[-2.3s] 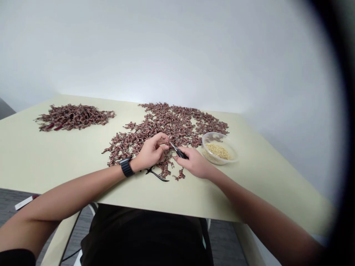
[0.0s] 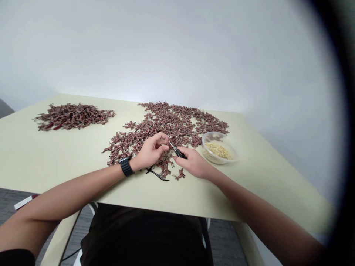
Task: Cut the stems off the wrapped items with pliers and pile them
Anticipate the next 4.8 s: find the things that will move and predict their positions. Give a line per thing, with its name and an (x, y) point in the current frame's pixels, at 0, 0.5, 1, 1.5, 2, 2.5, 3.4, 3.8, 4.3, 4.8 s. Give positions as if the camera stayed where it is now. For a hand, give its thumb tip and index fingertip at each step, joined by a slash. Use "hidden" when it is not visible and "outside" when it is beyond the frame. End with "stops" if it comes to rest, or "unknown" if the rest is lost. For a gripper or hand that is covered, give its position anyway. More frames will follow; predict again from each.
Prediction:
black-handled pliers: (178, 151) (180, 149) (180, 149) (182, 156) (186, 162) stops
small reddish-brown wrapped item: (166, 142) (160, 130) (101, 114) hidden hidden hidden hidden hidden hidden hidden
small reddish-brown wrapped item: hidden hidden hidden hidden (132, 124) (126, 121) (125, 121) (125, 109) (174, 151) (174, 154)
left hand: (171, 146)/(168, 143) (164, 132)/(163, 129) (110, 115)/(102, 108) (133, 124)/(130, 122) (131, 124)/(129, 123) (126, 119)/(125, 119) (126, 119)/(126, 117) (127, 111)/(126, 110) (177, 156)/(175, 153) (174, 156)/(177, 157)
right hand: (176, 158)/(181, 160) (177, 155)/(182, 158) (177, 155)/(182, 154) (178, 153)/(180, 147) (177, 150)/(176, 143) (208, 132)/(207, 138) (209, 144)/(208, 146) (211, 130)/(209, 131) (174, 153)/(176, 157) (175, 157)/(176, 159)

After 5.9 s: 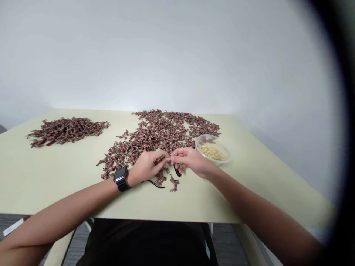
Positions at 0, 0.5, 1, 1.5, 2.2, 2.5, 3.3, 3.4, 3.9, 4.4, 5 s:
left hand: (168, 161)/(170, 158) (170, 156)/(171, 161) (168, 162)/(160, 169) (169, 153)/(166, 159) (167, 156)/(162, 161) (167, 160)/(162, 164) (167, 164)/(161, 166) (167, 163)/(161, 166) (168, 164)/(163, 166) stops
right hand: (171, 159)/(172, 161) (173, 153)/(172, 155) (170, 158)/(167, 158) (174, 149)/(174, 150) (172, 153)/(170, 154) (172, 155)/(169, 156) (171, 159)/(170, 161) stops

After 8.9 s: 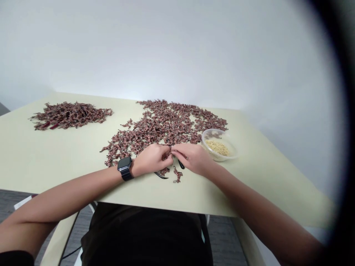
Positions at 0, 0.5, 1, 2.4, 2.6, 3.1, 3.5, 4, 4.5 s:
small reddish-brown wrapped item: (171, 151) (171, 150) (171, 150) (170, 150) (170, 150) (172, 150) (166, 141) (170, 142) (170, 143)
left hand: (170, 157)/(166, 159) (171, 155)/(165, 157) (171, 156)/(165, 159) (168, 153)/(164, 155) (169, 152)/(163, 155) (171, 152)/(170, 155) (166, 143)/(162, 150) (170, 142)/(167, 145) (171, 143)/(167, 146)
right hand: (176, 154)/(172, 154) (176, 151)/(173, 150) (173, 152)/(174, 155) (212, 140)/(212, 143) (211, 142)/(210, 143) (214, 137)/(213, 138) (190, 133)/(191, 134) (171, 144)/(174, 145) (171, 144)/(172, 145)

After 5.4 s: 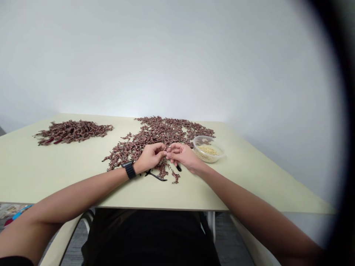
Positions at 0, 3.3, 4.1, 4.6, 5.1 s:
left hand: (167, 152)/(167, 154) (164, 161)/(165, 154) (169, 157)/(172, 152) (166, 151)/(168, 147) (168, 151)/(172, 149)
right hand: (167, 155)/(169, 153) (166, 151)/(169, 151) (166, 157)/(169, 156) (168, 149)/(169, 150) (170, 149)/(169, 149)

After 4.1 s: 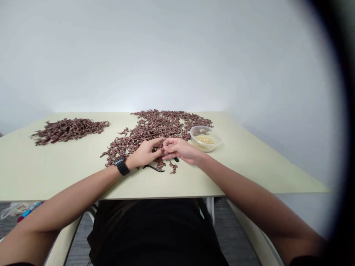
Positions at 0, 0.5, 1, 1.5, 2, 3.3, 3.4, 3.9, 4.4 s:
right hand: (164, 149)/(166, 148) (165, 142)/(166, 142) stops

